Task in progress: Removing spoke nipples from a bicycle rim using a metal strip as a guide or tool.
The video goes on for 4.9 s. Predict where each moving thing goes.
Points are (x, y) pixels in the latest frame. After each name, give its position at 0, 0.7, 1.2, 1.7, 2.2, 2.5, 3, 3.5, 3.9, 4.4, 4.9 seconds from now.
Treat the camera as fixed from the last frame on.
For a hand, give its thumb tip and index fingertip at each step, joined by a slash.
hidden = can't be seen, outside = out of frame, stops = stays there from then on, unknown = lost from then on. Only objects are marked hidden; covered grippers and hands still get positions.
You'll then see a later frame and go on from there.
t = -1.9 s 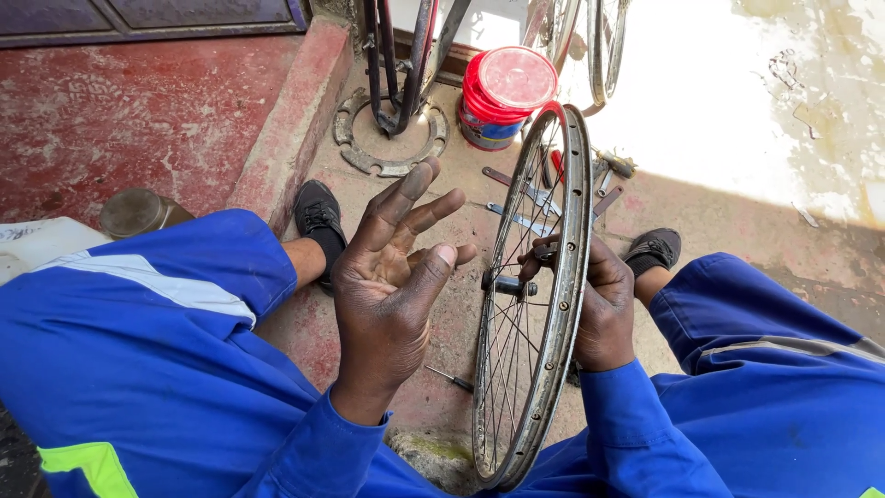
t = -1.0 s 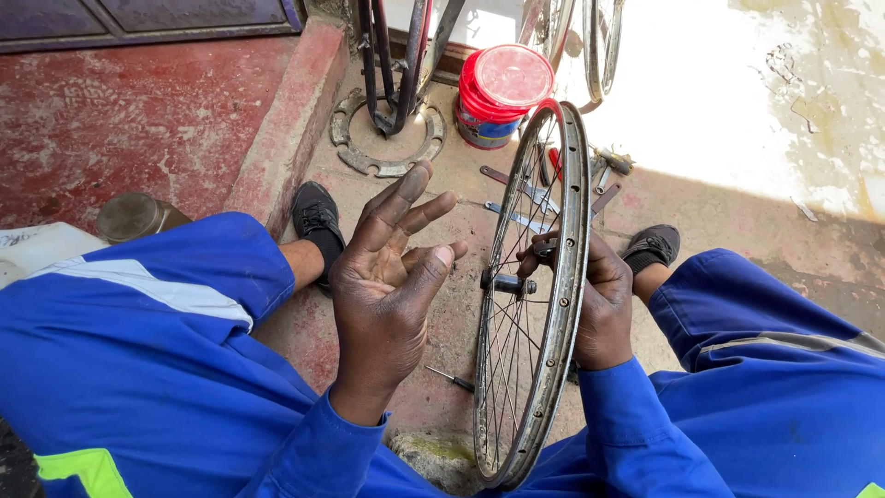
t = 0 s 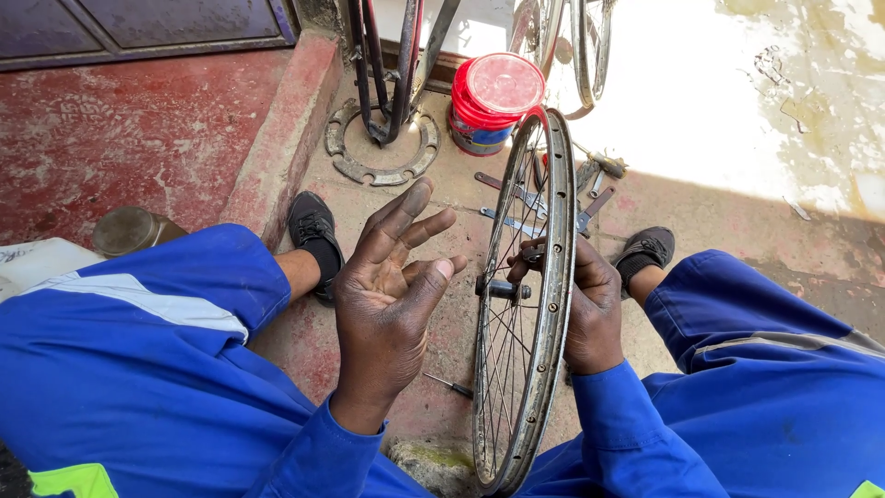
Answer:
left hand: (451, 273)/(424, 191) (452, 276)/(431, 196) (453, 276)/(432, 198) (403, 253)/(398, 202) (403, 254)/(402, 206) (400, 252)/(390, 216) (405, 253)/(398, 216) (412, 253)/(406, 216) (408, 253)/(399, 184) (420, 292)/(388, 171) (429, 305)/(384, 176)

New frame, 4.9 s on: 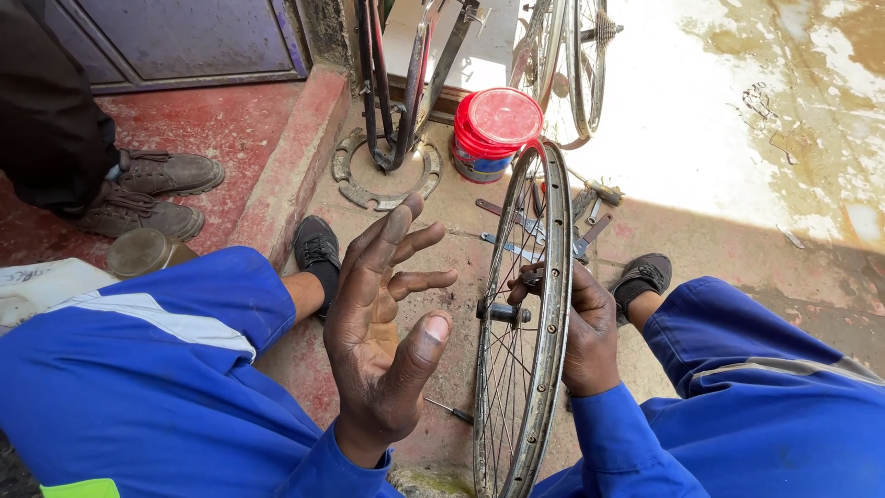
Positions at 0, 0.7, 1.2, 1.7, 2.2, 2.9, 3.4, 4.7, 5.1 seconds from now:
left hand: (439, 328)/(399, 209) (440, 321)/(400, 214) (462, 304)/(419, 212) (435, 275)/(388, 212) (438, 280)/(397, 216) (400, 264)/(389, 250) (405, 268)/(406, 248) (354, 273)/(361, 228) (363, 274)/(376, 218)

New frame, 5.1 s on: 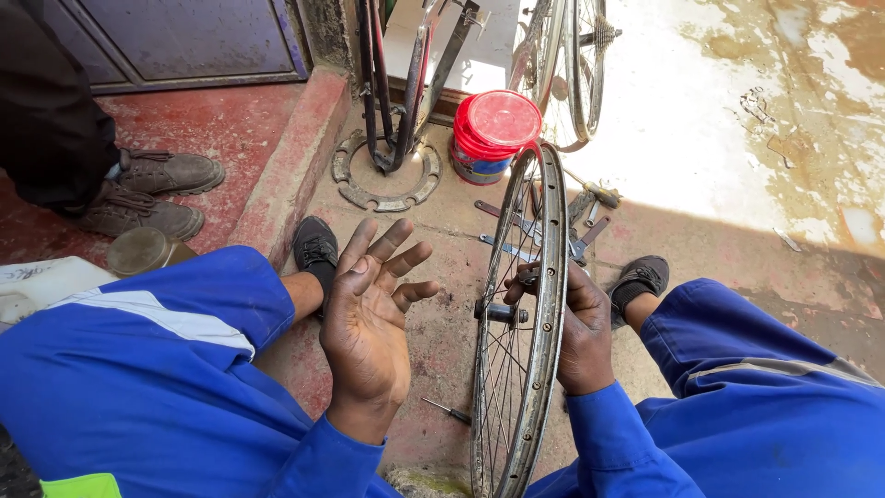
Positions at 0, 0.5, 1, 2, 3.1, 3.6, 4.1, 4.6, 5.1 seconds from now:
left hand: (358, 271)/(372, 215) (365, 269)/(380, 214) (323, 272)/(350, 219) (357, 259)/(370, 243) (430, 262)/(410, 251) (410, 260)/(379, 247) (433, 267)/(416, 247) (380, 257)/(391, 226) (327, 253)/(348, 258)

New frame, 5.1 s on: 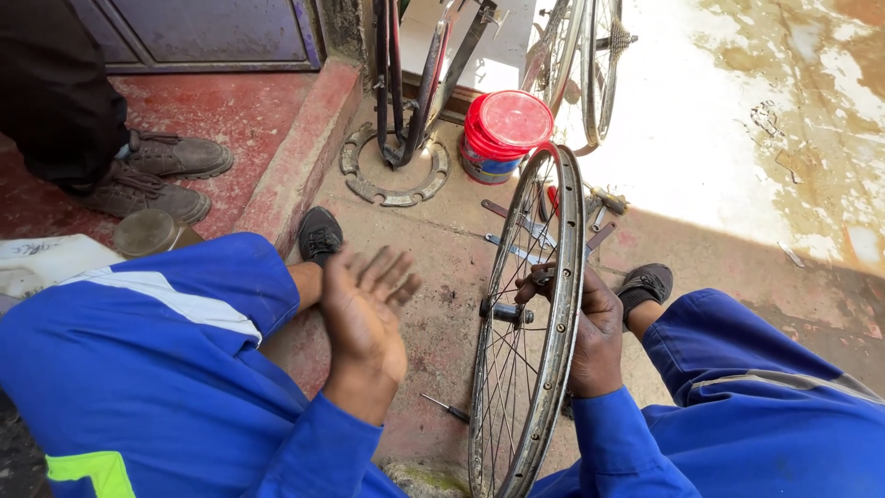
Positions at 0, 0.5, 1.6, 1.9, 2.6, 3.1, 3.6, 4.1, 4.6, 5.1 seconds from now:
round silver spoke key: (542, 278) (541, 276) hidden hidden hidden hidden hidden hidden hidden (633, 281)
left hand: (342, 245)/(360, 252) (387, 245)/(409, 240) (518, 348)/(541, 256) (515, 343)/(535, 259) (513, 338)/(529, 256) (520, 350)/(542, 272) (517, 343)/(534, 273) (523, 352)/(537, 275) (517, 339)/(526, 283) (536, 342)/(552, 306)
right hand: (557, 283)/(539, 272) (558, 285)/(540, 273) (561, 296)/(537, 266) (555, 283)/(539, 250) (524, 298)/(532, 253) (578, 283)/(551, 287) (524, 304)/(537, 269) (559, 281)/(545, 267) (545, 281)/(533, 272) (622, 282)/(628, 285)

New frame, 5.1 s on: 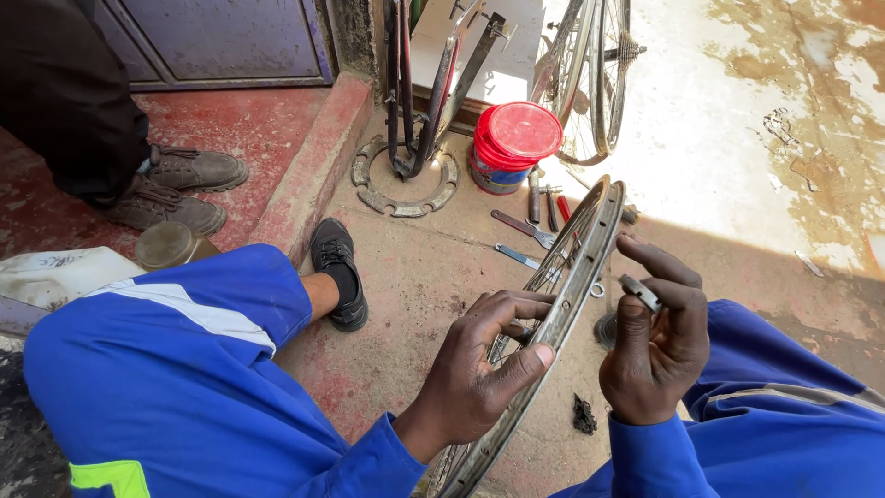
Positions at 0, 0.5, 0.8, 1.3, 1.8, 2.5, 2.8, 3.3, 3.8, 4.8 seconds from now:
round silver spoke key: (640, 292) (601, 291) (602, 290) (600, 288) (607, 289) stops
left hand: (544, 353)/(559, 317) (546, 344)/(547, 334) (548, 344)/(540, 338) (549, 341)/(545, 337) (557, 340)/(543, 341) (566, 337)/(557, 328) (554, 343)/(551, 339) (551, 345)/(554, 336) (550, 345)/(561, 295) (478, 301)/(486, 201)
right hand: (629, 293)/(635, 296) (587, 296)/(589, 287) (588, 297)/(593, 289) (588, 301)/(589, 285) (592, 298)/(595, 287) stops

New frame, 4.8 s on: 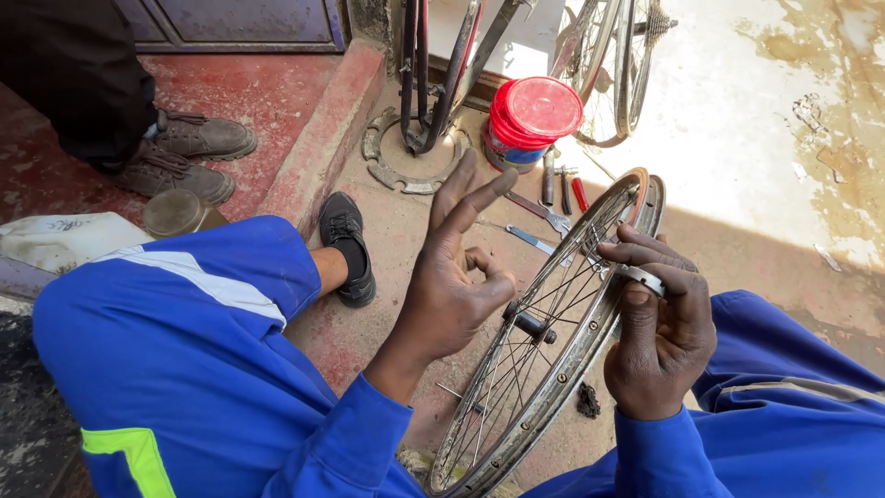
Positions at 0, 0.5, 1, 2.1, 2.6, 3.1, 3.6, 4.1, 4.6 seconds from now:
left hand: (498, 283)/(516, 177) (433, 223)/(404, 179) (438, 231)/(422, 180) (452, 245)/(438, 176) (469, 252)/(470, 179) (451, 243)/(438, 203) (467, 263)/(469, 226) (441, 235)/(412, 161) (476, 267)/(427, 194)

